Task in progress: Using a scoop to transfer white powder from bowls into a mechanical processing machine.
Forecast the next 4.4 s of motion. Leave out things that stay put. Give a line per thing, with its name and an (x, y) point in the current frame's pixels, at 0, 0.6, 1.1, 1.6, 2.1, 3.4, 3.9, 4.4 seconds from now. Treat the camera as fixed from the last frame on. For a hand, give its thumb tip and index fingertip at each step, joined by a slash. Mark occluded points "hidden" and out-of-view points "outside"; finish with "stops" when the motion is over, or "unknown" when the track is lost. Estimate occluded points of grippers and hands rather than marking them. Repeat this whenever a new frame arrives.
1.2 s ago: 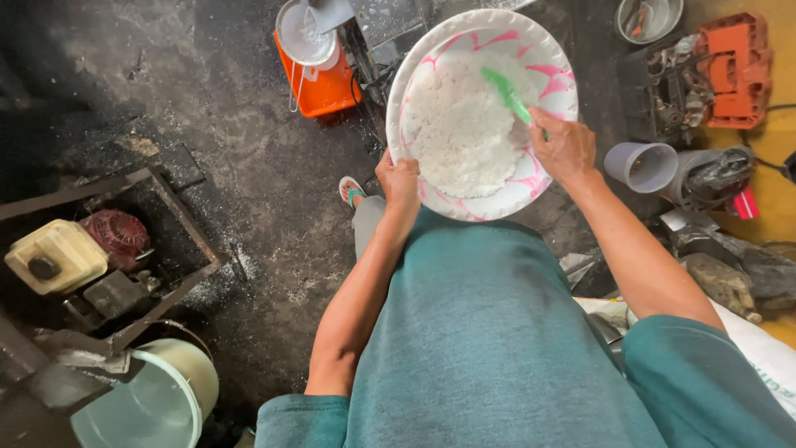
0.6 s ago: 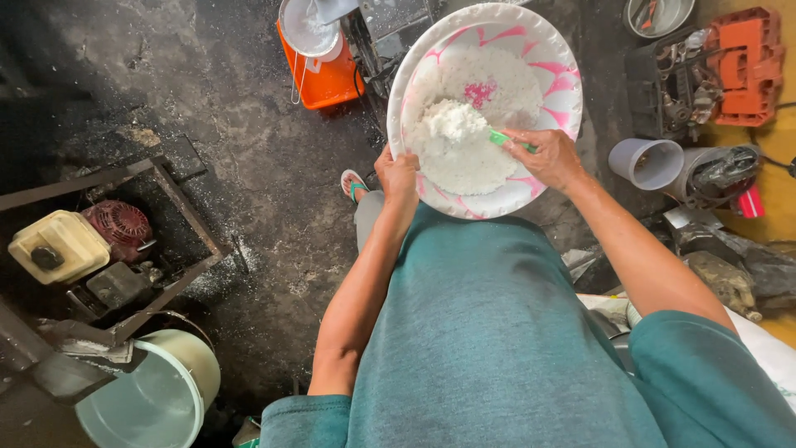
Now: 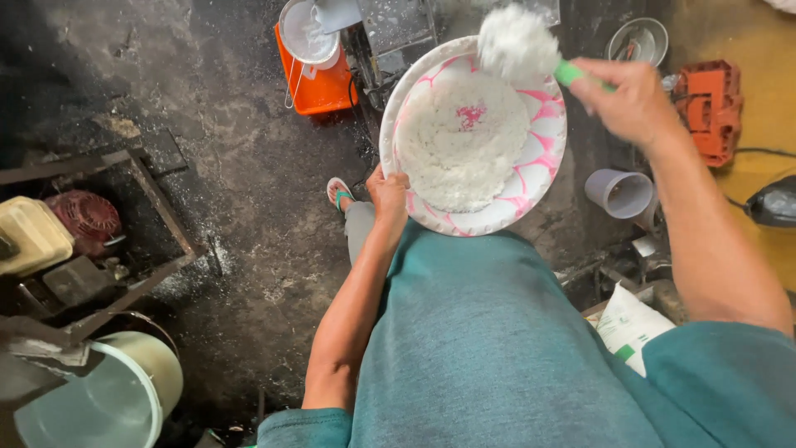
green plastic scoop: (551, 65) (518, 47) (515, 158) (504, 153) (546, 41) hidden outside (525, 164)
left hand: (405, 181)/(401, 173) (408, 181)/(406, 171) (417, 181)/(417, 163) (416, 184)/(414, 164) (412, 183)/(410, 169) stops
right hand: (572, 82)/(573, 65) (586, 72)/(560, 49) (542, 183)/(533, 169) (526, 168)/(519, 153) (576, 63)/(567, 41) outside (598, 16)/(588, 13) (559, 187)/(555, 186)

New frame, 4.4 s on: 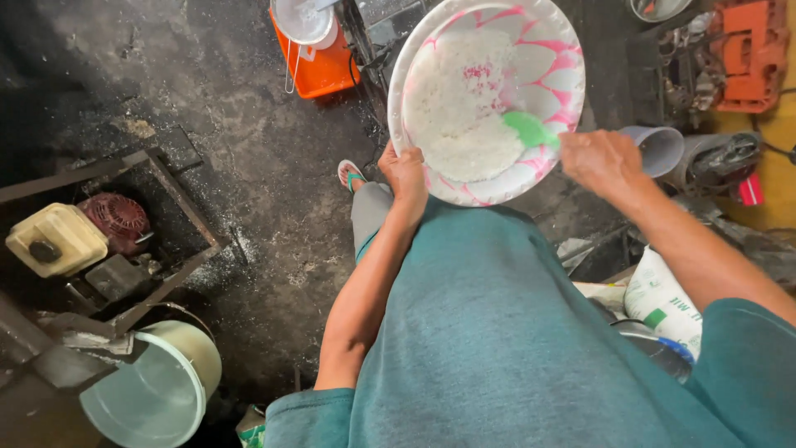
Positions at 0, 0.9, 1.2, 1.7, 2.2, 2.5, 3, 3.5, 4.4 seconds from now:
green plastic scoop: (535, 131) (530, 115) (509, 84) (470, 115) (502, 130) (528, 45) (484, 128) (510, 121) outside
left hand: (417, 158)/(413, 151) (425, 162)/(420, 136) (428, 161)/(422, 136) (426, 162)/(418, 134) (424, 162)/(418, 135) (421, 155)/(418, 141) (418, 150)/(415, 132) (420, 156)/(415, 135) (417, 158)/(415, 142)
right hand: (572, 152)/(569, 152) (555, 134)/(552, 119) (548, 127)/(533, 103) (518, 159)/(496, 138) (545, 159)/(532, 142) (573, 81)/(562, 61) (503, 135)/(496, 124) (536, 134)/(533, 121) outside

